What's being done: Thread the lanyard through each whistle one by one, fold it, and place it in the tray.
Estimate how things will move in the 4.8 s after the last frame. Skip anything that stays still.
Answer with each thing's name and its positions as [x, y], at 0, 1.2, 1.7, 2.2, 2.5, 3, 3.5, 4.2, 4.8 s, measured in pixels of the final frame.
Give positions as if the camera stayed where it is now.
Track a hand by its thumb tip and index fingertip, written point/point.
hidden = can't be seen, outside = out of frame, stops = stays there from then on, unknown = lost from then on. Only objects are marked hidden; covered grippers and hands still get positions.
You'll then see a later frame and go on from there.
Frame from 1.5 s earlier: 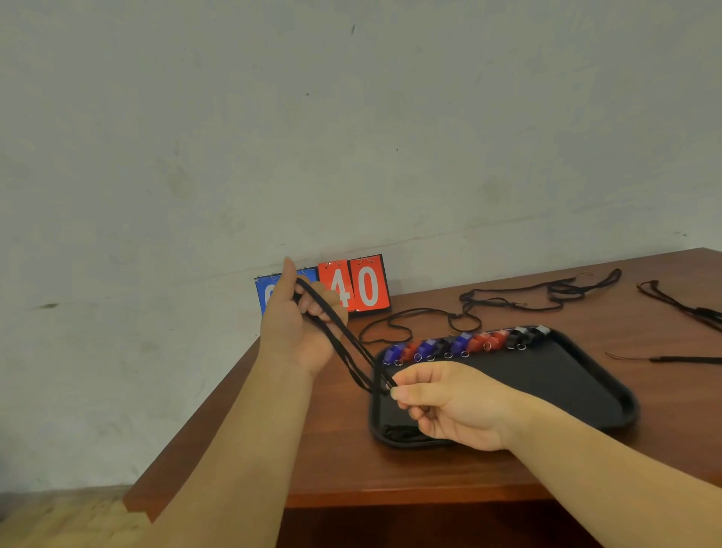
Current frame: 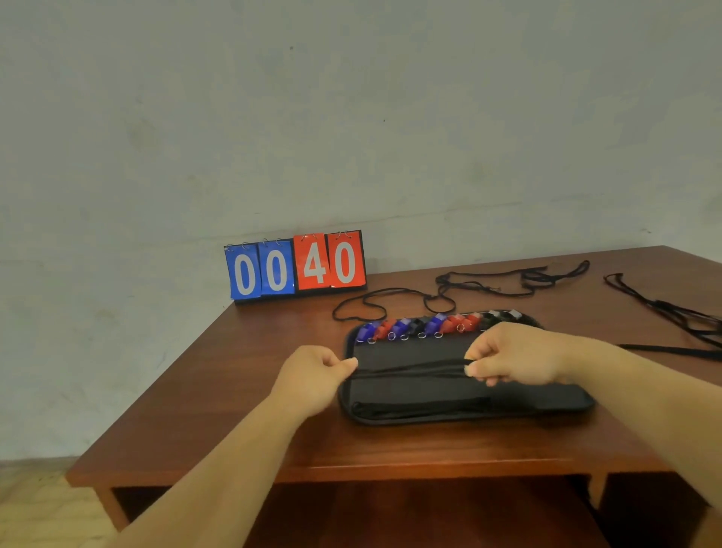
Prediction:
black lanyard: [408, 368] [428, 400] stops
black lanyard: [680, 351] [680, 351] [680, 351] outside outside [611, 295] [399, 262] [403, 279] [407, 317]
left hand: [354, 356]/[339, 381] [398, 387]/[393, 394] [516, 356]/[505, 348] [631, 347]/[615, 347] [624, 328]/[613, 334] [473, 279]/[482, 278] [314, 283]/[319, 281] [312, 280]/[319, 283] [355, 275]/[364, 281]
right hand: [467, 369]/[478, 385] [458, 383]/[455, 388] [580, 354]/[565, 331] [665, 350]/[656, 342] [668, 347]/[660, 351] [586, 331]/[581, 335] [470, 273]/[465, 274] [475, 300]/[477, 302] [462, 319]/[458, 319]

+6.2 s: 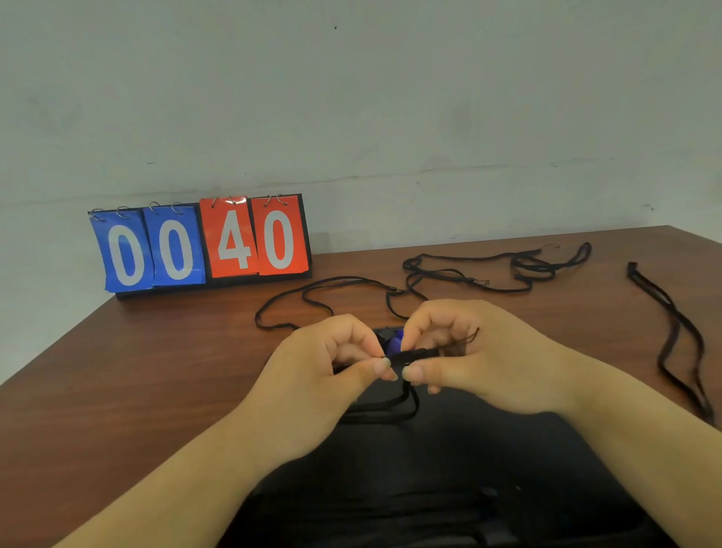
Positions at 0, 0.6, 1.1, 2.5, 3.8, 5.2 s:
black lanyard: [384, 407] [385, 402] [384, 407] [372, 453] [386, 502] hidden
black lanyard: [677, 330] [677, 330] [677, 330] hidden hidden [646, 341]
left hand: [381, 360]/[382, 357] [370, 347]/[372, 357] [379, 352]/[382, 356] [330, 409]/[333, 410] [339, 485]/[345, 473] outside/[653, 351]
right hand: [409, 370]/[405, 352] [411, 374]/[403, 338] [409, 365]/[409, 351] [423, 415]/[419, 416] [438, 468]/[415, 453] outside/[665, 318]

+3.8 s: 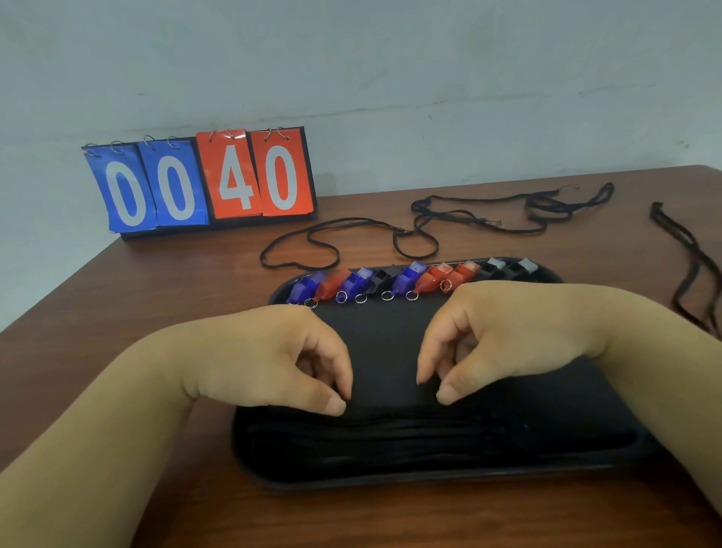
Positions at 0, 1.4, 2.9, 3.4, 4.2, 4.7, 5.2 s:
black lanyard: hidden outside [348, 210] [335, 212] [336, 230] [336, 226] [322, 242]
left hand: [344, 403]/[350, 393] outside/[668, 288] [257, 219]/[287, 221] unknown
right hand: [440, 390]/[418, 378] outside/[686, 256] [454, 256]/[458, 254] [448, 277]/[451, 279] [449, 283]/[449, 282] [450, 284]/[449, 282] [450, 278]/[448, 280]

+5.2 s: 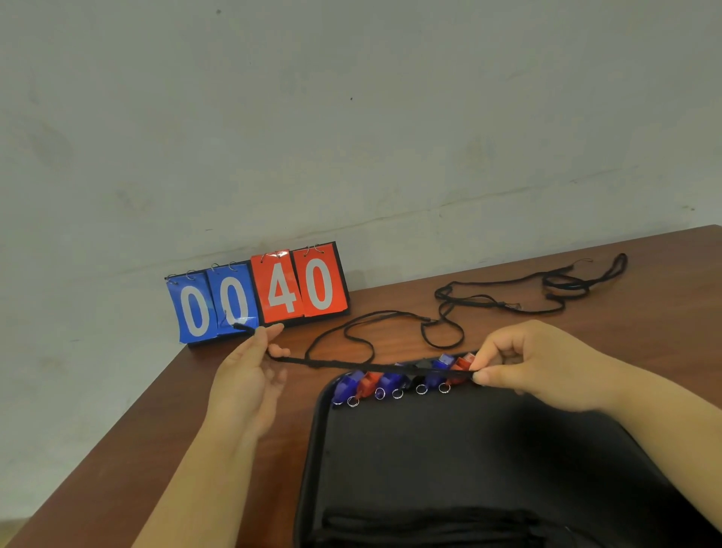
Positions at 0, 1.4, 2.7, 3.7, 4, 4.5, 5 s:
black lanyard: [361, 365] [417, 427] [420, 429] [406, 381] [414, 456] [419, 483] [429, 502]
left hand: [262, 328]/[280, 324] [416, 398]/[426, 416] [411, 377]/[422, 399] [347, 376]/[349, 374] [356, 460]/[355, 457] [386, 450]/[393, 441] [387, 496]/[394, 490]
right hand: [474, 374]/[473, 376] [466, 412]/[437, 366] [458, 417]/[435, 375] [470, 386]/[475, 389] [482, 447]/[486, 444] [475, 463]/[474, 466] [477, 490]/[464, 489]

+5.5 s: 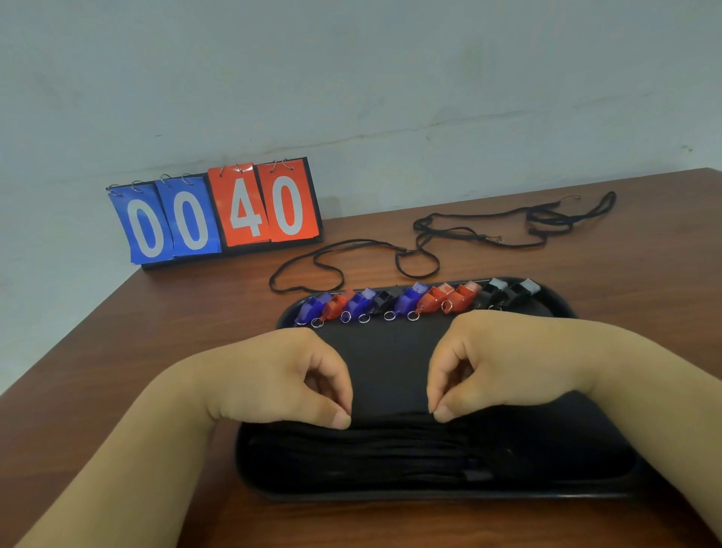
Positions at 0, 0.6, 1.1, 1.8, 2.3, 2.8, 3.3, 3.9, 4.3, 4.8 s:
black lanyard: [389, 421] [368, 422] stops
black lanyard: [325, 255] [325, 255] [325, 255] [318, 254] [311, 276] [398, 352] [412, 326] [344, 262] [320, 249] [317, 289]
left hand: [348, 417]/[350, 412] [349, 350]/[351, 345] [314, 293]/[319, 271] [275, 272]/[277, 277] [232, 188]/[243, 194] [362, 323]/[353, 327] [408, 338]/[418, 302] [288, 223]/[292, 248] [224, 218]/[256, 195] [231, 229]/[236, 223]
right hand: [434, 410]/[430, 408] [425, 352]/[416, 340] [401, 294]/[401, 288] [388, 231]/[397, 241] [411, 212]/[413, 216] [448, 304]/[435, 304] [427, 308]/[419, 302] [439, 299]/[438, 297] [436, 318]/[435, 315] [433, 331]/[430, 331]

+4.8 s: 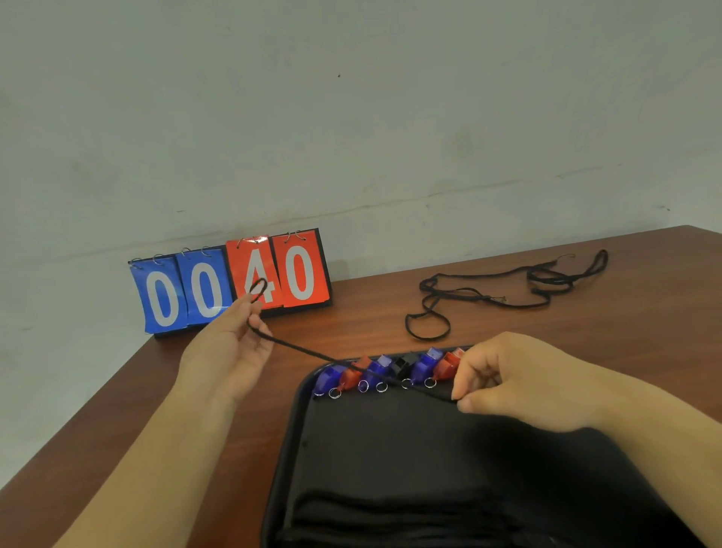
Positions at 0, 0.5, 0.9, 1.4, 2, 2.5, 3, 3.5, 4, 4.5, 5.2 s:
black lanyard: [338, 362] [348, 432] [407, 420] [421, 405] [394, 412] [393, 466] [410, 469] [406, 489] [393, 486] [393, 486] hidden
black lanyard: [435, 303] [435, 303] [435, 303] [435, 303] [435, 303] [435, 303] [435, 303] [435, 303] [435, 303] [435, 303] [489, 304]
left hand: [253, 303]/[257, 296] [324, 321]/[333, 319] [404, 387]/[408, 394] [413, 392]/[416, 400] [331, 404]/[331, 407] [337, 465]/[335, 455] [369, 468]/[368, 469] [366, 483]/[367, 482] [386, 422]/[389, 415] [458, 321]/[450, 297] [480, 304]/[473, 305]
right hand: [456, 403]/[453, 402] [452, 407]/[437, 381] [443, 413]/[429, 380] [440, 402]/[440, 395] [459, 412]/[461, 414] [446, 443]/[453, 448] [453, 450]/[446, 454] [458, 467]/[454, 474] [452, 413]/[447, 407] [524, 305]/[519, 283] [526, 310]/[518, 304]

